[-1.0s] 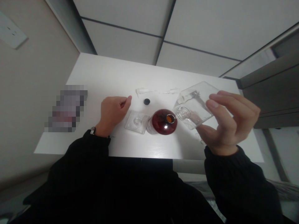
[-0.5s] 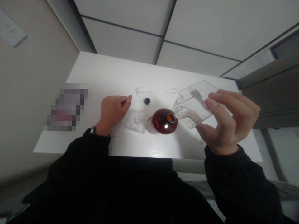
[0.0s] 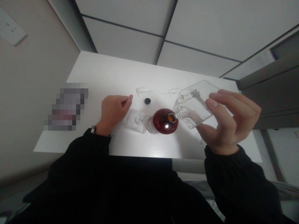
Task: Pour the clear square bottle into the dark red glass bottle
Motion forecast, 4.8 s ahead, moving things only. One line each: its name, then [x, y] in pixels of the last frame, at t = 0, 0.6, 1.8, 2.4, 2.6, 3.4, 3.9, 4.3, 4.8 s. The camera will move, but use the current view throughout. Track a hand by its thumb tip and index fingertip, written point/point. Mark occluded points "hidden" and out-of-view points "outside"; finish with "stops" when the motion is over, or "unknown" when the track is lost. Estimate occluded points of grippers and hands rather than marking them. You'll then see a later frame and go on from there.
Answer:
right hand: [195, 113]/[206, 100] [194, 111]/[211, 99] [195, 111]/[210, 100] [194, 112]/[204, 101] [192, 110]/[205, 101] [194, 113]/[207, 104] [197, 121]/[201, 104] [198, 126]/[204, 103] [199, 126]/[206, 103]

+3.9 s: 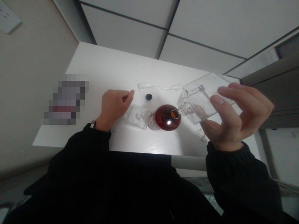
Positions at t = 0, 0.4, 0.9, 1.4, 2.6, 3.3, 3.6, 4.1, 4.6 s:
right hand: [202, 117]/[209, 99] [203, 122]/[212, 97] [205, 122]/[215, 97] [202, 117]/[210, 99] [201, 116]/[198, 106] [206, 127]/[195, 108] [205, 125]/[195, 109] [199, 115]/[195, 109] [205, 111]/[193, 111]

